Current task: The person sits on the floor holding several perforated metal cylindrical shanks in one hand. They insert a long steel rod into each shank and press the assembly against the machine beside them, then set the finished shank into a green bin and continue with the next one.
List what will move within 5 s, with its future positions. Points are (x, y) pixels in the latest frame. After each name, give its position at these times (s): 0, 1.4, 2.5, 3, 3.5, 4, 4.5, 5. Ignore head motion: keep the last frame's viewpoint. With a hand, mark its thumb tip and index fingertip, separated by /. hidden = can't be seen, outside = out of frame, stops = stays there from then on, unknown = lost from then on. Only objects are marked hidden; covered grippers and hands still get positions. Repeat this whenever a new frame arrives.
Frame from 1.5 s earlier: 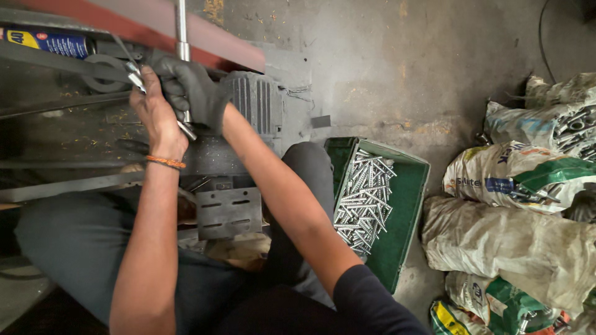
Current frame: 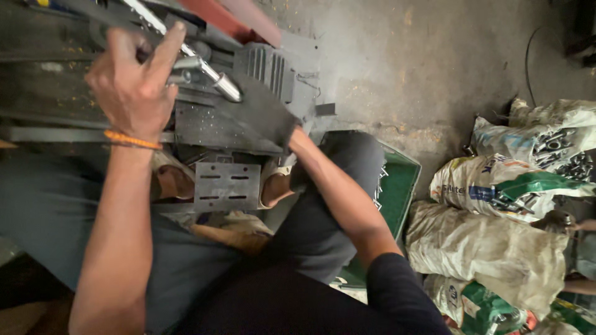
long steel rod with handle: (222, 82) (234, 95) (223, 63) (220, 31) (217, 18) (214, 14) (241, 23) (367, 180)
perforated metal shank: (163, 30) (217, 41) (225, 16) outside outside outside outside (397, 173)
perforated metal shank: (179, 77) (167, 65) (152, 82) (144, 84) (150, 83) (149, 84) (155, 76) (163, 76)
perforated metal shank: (177, 64) (181, 80) (156, 74) (146, 73) (155, 72) (155, 74) (158, 64) (167, 57)
left hand: (165, 70)/(171, 35) (207, 54)/(204, 63) (170, 38)/(164, 54) (158, 35)/(151, 52) (164, 35)/(157, 50) (159, 33)/(165, 52) (127, 27)/(148, 28) (112, 13)/(158, 31)
right hand: (214, 104)/(220, 91) (223, 118)/(222, 113) (202, 79)/(205, 94) (191, 43)/(194, 53) (191, 32)/(190, 44) (186, 22)/(190, 32) (215, 31)/(215, 42) (383, 158)/(383, 180)

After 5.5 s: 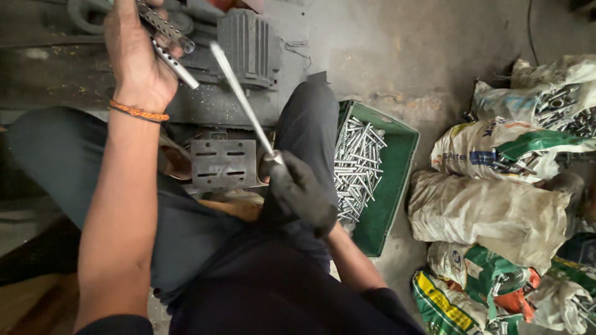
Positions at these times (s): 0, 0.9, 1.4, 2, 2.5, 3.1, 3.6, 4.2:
long steel rod with handle: (261, 135) (224, 59) (206, 46) (197, 43) (195, 38) (192, 27) (191, 6) outside
perforated metal shank: (168, 58) (208, 2) outside outside outside outside outside outside
perforated metal shank: (163, 26) (179, 42) (173, 56) (159, 62) (155, 58) (150, 48) (148, 28) (146, 14)
left hand: outside/(149, 9) (194, 26)/(209, 43) (183, 35)/(205, 54) (188, 48)/(186, 53) (183, 37)/(182, 44) (178, 26)/(179, 37) (177, 2)/(180, 15) outside
right hand: (279, 169)/(270, 171) (211, 79)/(211, 80) (188, 57)/(201, 74) (179, 59)/(186, 74) (174, 52)/(183, 68) (170, 47)/(176, 60) (169, 20)/(180, 40) (169, 2)/(175, 22)

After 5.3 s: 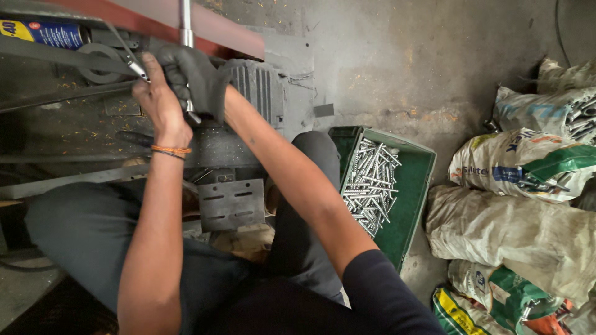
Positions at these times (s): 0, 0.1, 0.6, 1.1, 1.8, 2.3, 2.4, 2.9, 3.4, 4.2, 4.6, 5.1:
long steel rod with handle: (187, 37) (188, 37) (184, 38) (179, 36) (179, 58) (197, 92) (201, 99) (208, 98) (210, 117) (239, 169) (234, 159) (222, 119)
perforated metal shank: (185, 14) (187, 13) (181, 13) (177, 13) (173, 22) (191, 41) (195, 50) (198, 48) (158, 86) (134, 99) (188, 106) (205, 74)
perforated metal shank: (160, 89) (162, 88) (160, 91) (159, 92) (162, 114) (185, 147) (190, 152) (198, 152) (143, 129) (107, 124) (152, 124) (177, 121)
left hand: (145, 55)/(162, 79) (148, 55)/(164, 74) (143, 58)/(157, 73) (141, 59)/(157, 77) (144, 84)/(169, 89) (165, 120)/(186, 129) (171, 127)/(190, 136) (179, 123)/(194, 126) (148, 103)/(148, 76) (89, 83)/(120, 82) (161, 91)/(180, 80) (182, 88)/(201, 89)
right hand: (159, 63)/(168, 77) (157, 68)/(163, 78) (155, 61)/(158, 74) (156, 60)/(165, 76) (153, 88)/(152, 89) (180, 131)/(186, 136) (188, 142)/(192, 141) (193, 131)/(200, 140) (201, 140)/(213, 129) (265, 202)/(266, 209) (229, 183)/(233, 177) (206, 141)/(207, 136)

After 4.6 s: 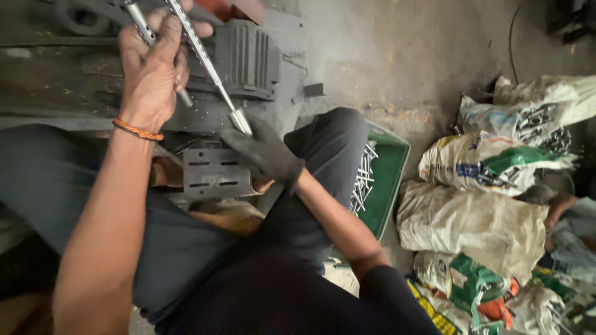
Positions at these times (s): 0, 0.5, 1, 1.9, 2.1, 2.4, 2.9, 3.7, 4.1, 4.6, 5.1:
long steel rod with handle: (233, 110) (223, 68) (211, 59) (207, 54) (202, 53) (201, 49) (202, 48) (199, 49) (201, 47) (199, 21) outside
perforated metal shank: (196, 43) (211, 19) (204, 6) (204, 5) outside (198, 0) (199, 0) outside outside outside outside
perforated metal shank: (158, 52) (176, 66) (178, 74) (181, 80) (175, 78) (173, 76) (172, 75) (172, 78) (172, 76) (178, 62) (176, 37)
left hand: (173, 17)/(191, 12) (187, 30)/(203, 38) (185, 51)/(207, 68) (210, 71)/(209, 72) (205, 69)/(208, 69) (202, 64)/(204, 68) (202, 64)/(206, 67) (200, 65)/(204, 66) (201, 63)/(205, 65) (200, 36)/(203, 39) (187, 3)/(194, 5)
right hand: (226, 132)/(228, 131) (206, 88)/(205, 86) (193, 74)/(188, 77) (187, 78)/(189, 83) (182, 74)/(188, 80) (181, 67)/(186, 77) (181, 65)/(182, 73) (182, 66)/(185, 73) (182, 68)/(184, 75) (182, 43)/(180, 49) (177, 11)/(176, 24)

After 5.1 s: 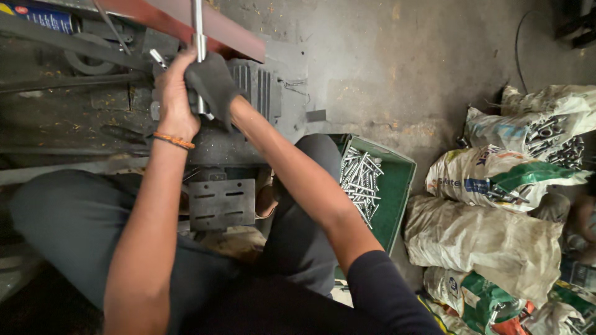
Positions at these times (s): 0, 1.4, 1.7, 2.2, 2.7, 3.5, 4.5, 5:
long steel rod with handle: (200, 44) (191, 37) (186, 39) (192, 87) (230, 119) (281, 238) (389, 235) (332, 234)
perforated metal shank: (197, 17) (191, 10) (184, 10) (188, 34) (213, 64) (267, 180) hidden hidden
perforated metal shank: (179, 82) (162, 69) (159, 75) (168, 125) (180, 140) (237, 197) (336, 163) (290, 126)
left hand: (189, 50)/(196, 50) (171, 43)/(182, 47) (167, 48)/(180, 50) (178, 100)/(188, 102) (184, 115)/(202, 132) (266, 182)/(264, 171) (348, 141)/(350, 150) (269, 78)/(274, 100)
right hand: (180, 58)/(179, 68) (167, 44)/(170, 59) (163, 46)/(167, 58) (173, 98)/(178, 103) (218, 148)/(217, 141) (277, 266)/(277, 263) (376, 241)/(376, 261) (342, 262)/(321, 252)

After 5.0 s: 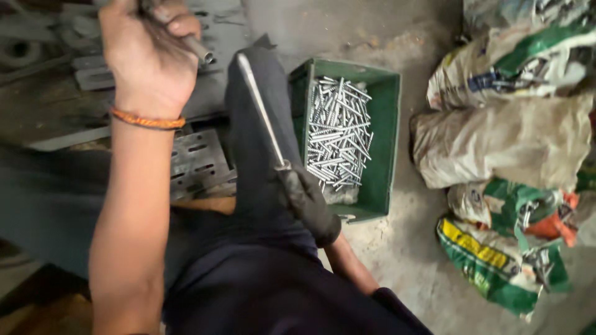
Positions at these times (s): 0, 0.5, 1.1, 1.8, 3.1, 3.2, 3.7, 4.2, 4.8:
long steel rod with handle: (276, 149) (230, 129) (128, 43) (118, 42) (104, 39) (102, 38) (94, 24) (78, 6) outside
perforated metal shank: (182, 35) (111, 19) outside outside outside outside outside outside outside
left hand: outside/(141, 3) outside (124, 45)/(141, 53) (125, 60)/(138, 60) (106, 56)/(119, 58) (106, 55)/(119, 57) (95, 40)/(110, 42) (79, 22)/(93, 26) outside/(88, 5)
right hand: (291, 174)/(273, 172) (250, 164)/(245, 159) (124, 72)/(130, 74) (118, 70)/(123, 78) (92, 64)/(98, 69) (90, 62)/(94, 64) (78, 50)/(83, 57) (63, 34)/(66, 41) (50, 9)/(60, 25)

